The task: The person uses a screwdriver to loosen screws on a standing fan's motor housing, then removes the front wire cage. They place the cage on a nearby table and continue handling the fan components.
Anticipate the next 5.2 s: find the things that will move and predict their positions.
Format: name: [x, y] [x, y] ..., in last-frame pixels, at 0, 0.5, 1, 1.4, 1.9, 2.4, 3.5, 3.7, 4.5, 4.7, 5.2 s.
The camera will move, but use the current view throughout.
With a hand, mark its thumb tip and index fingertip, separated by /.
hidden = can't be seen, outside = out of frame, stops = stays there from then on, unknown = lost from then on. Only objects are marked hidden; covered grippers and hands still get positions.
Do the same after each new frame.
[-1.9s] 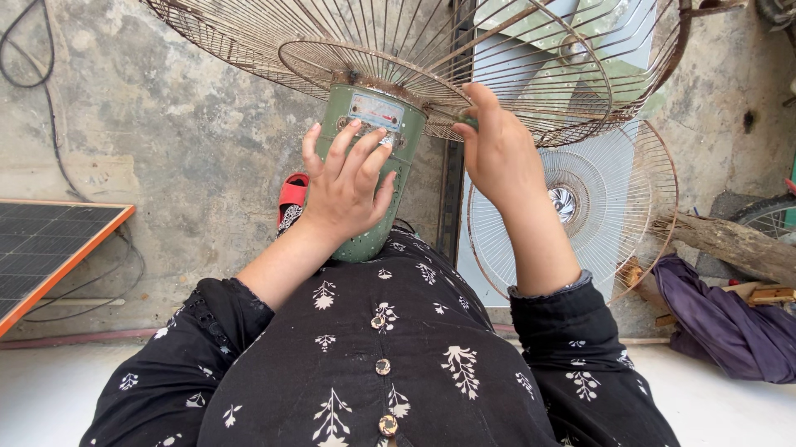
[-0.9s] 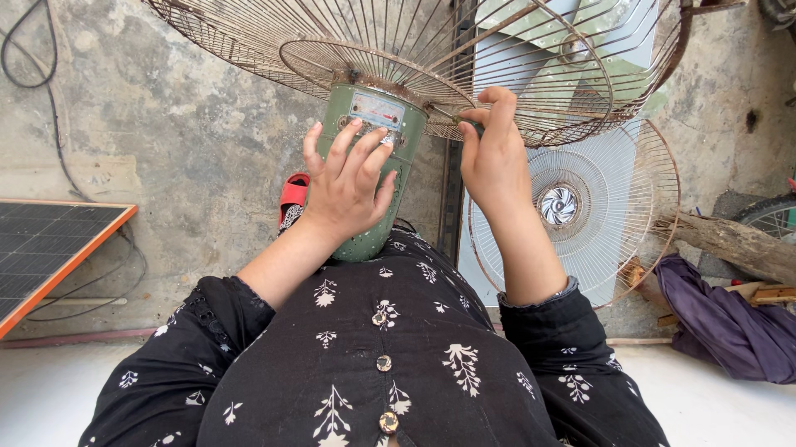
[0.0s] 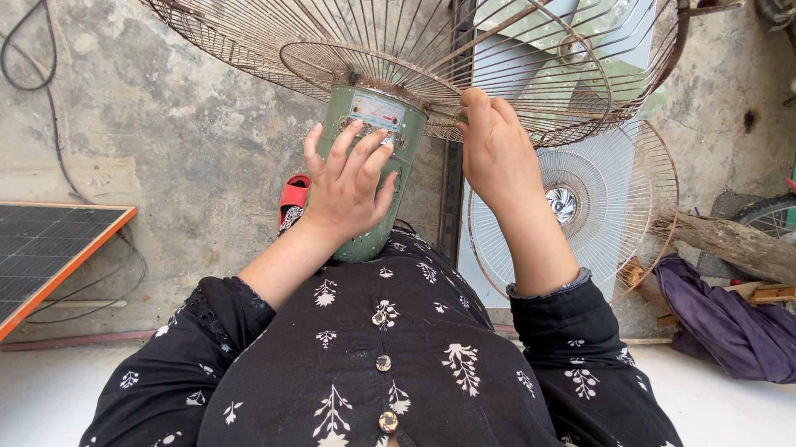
teal-handled tester screwdriver: [456, 117] [466, 124] [467, 123] [465, 123] [461, 119] [457, 119] [421, 185] [410, 188] [392, 194] [394, 191] [396, 183]
right hand: [461, 125]/[466, 102] [474, 132]/[483, 100] [469, 127]/[492, 97] [466, 127]/[489, 98] [466, 128]/[475, 107] [476, 133]/[474, 104] [430, 166]/[448, 145] [442, 125]/[476, 122] [430, 110]/[469, 121] [430, 109]/[468, 123] [430, 113]/[466, 130]

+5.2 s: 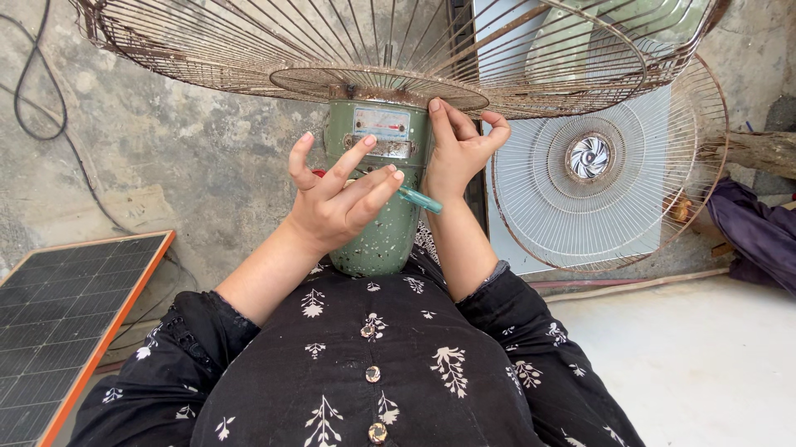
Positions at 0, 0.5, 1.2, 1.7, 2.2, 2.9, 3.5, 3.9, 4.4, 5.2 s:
teal-handled tester screwdriver: [414, 197] [412, 186] [408, 186] [406, 188] [390, 212] outside outside outside outside outside
small dark screw: hidden hidden hidden [455, 113] [445, 146] [161, 129] outside outside outside outside
left hand: [389, 185]/[396, 175] [387, 177]/[394, 167] [386, 175]/[389, 166] [380, 175]/[389, 163] [360, 177]/[368, 174] [42, 150]/[19, 148] outside outside outside outside
right hand: [436, 105]/[479, 114] [434, 103]/[480, 113] [444, 109]/[481, 116] [463, 118]/[475, 123] [450, 154]/[504, 147] [166, 139]/[217, 138] outside outside outside outside

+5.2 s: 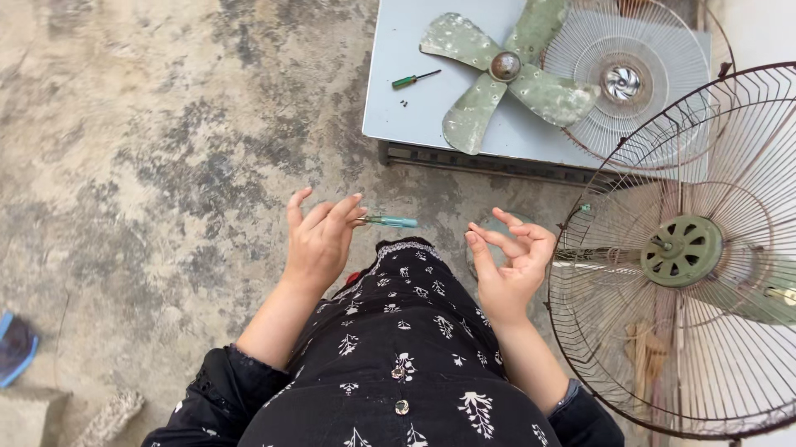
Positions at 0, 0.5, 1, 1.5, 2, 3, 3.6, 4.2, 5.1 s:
teal-handled tester screwdriver: [387, 221] [404, 24] outside [395, 24] [400, 35] [418, 45] [422, 6] hidden hidden
small dark screw: [469, 231] [448, 80] [432, 91] [421, 97] [414, 102] [414, 102] [414, 102] hidden hidden
left hand: [355, 217]/[357, 196] [374, 74]/[378, 48] [381, 45]/[380, 28] [378, 72]/[376, 57] [381, 79]/[377, 63] [388, 90]/[398, 68] [367, 78]/[374, 49] [471, 6]/outside [794, 135]/outside
right hand: [472, 237]/[513, 230] [452, 83]/[479, 62] [430, 74]/[443, 57] [418, 104]/[424, 82] [428, 97]/[439, 79] [444, 88]/[465, 73] [451, 47]/[475, 31] outside outside

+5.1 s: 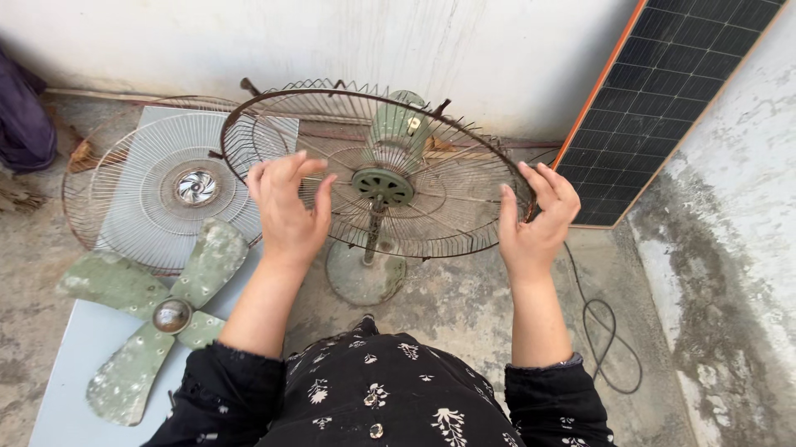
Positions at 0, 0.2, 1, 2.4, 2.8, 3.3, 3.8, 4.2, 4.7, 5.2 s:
rusty wire fan cage with rim clips: [377, 174] [371, 175] [370, 193] [214, 245] [191, 271] [155, 260] [101, 221] [106, 197] [133, 162] [197, 149]
left hand: [328, 179]/[302, 154] [352, 134]/[337, 103] [320, 98]/[330, 78] [118, 156]/[118, 144] [48, 197]/[38, 185] outside outside outside outside [76, 152]/[3, 111]
right hand: [503, 190]/[539, 173] [494, 169]/[517, 148] [499, 170]/[521, 163] [358, 172]/[346, 143] [273, 192]/[268, 134] [206, 165]/[170, 99] [180, 107]/[126, 56] [149, 84]/outside [148, 63]/outside [208, 34]/outside

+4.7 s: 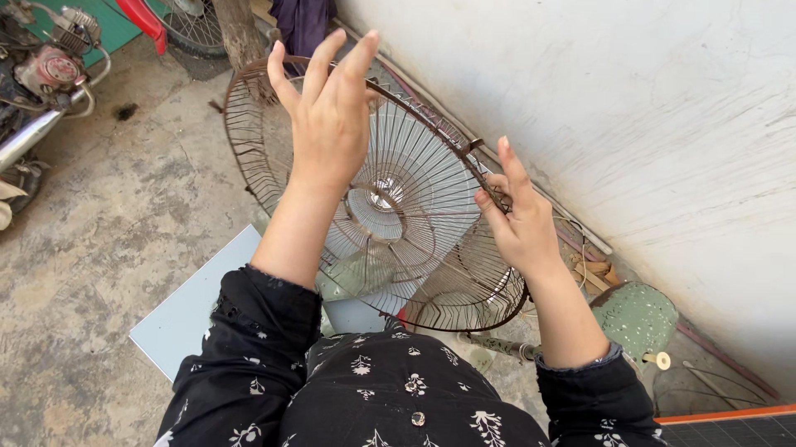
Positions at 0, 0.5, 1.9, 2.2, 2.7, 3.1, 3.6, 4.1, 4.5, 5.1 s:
rusty wire fan cage with rim clips: [376, 201] [422, 188] [416, 179] [409, 183] [390, 183] [387, 188] [387, 184] [386, 198] stops
left hand: [365, 87]/[367, 43] [350, 186]/[331, 135] [338, 272]/[305, 269] [325, 273]/[297, 263] [303, 271]/[279, 263] [306, 263]/[279, 267] [314, 258]/[286, 265] [312, 272]/[280, 272] [233, 341]/[181, 331] [267, 405]/[229, 370]
right hand: [478, 195]/[507, 142] [530, 152]/[586, 100] [521, 179]/[554, 176] [516, 194]/[545, 193] [490, 201]/[517, 197] [482, 213]/[508, 209] [473, 210]/[496, 203] [468, 230]/[497, 216] [407, 280]/[423, 242] [425, 318]/[436, 277]

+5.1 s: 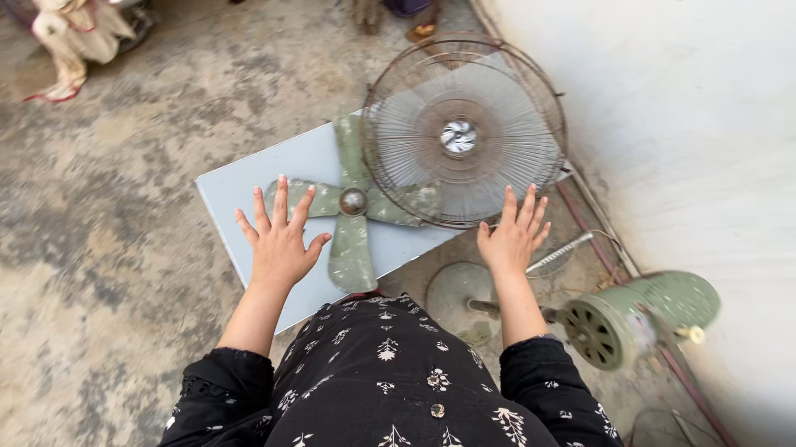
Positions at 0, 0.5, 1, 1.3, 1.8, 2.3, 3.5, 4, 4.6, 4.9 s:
left hand: [330, 237]/[311, 192] [399, 245]/[396, 195] [312, 296]/[285, 256] [281, 338]/[243, 306] [269, 342]/[225, 308] [401, 300]/[385, 242] [399, 372]/[436, 327] [401, 379]/[435, 334] [418, 375]/[454, 329] [426, 413]/[471, 372]
right hand: [482, 226]/[510, 188] [513, 256]/[546, 221] [418, 277]/[422, 235] [384, 295]/[377, 255] [382, 298]/[377, 256] [527, 367]/[568, 339] outside outside outside outside

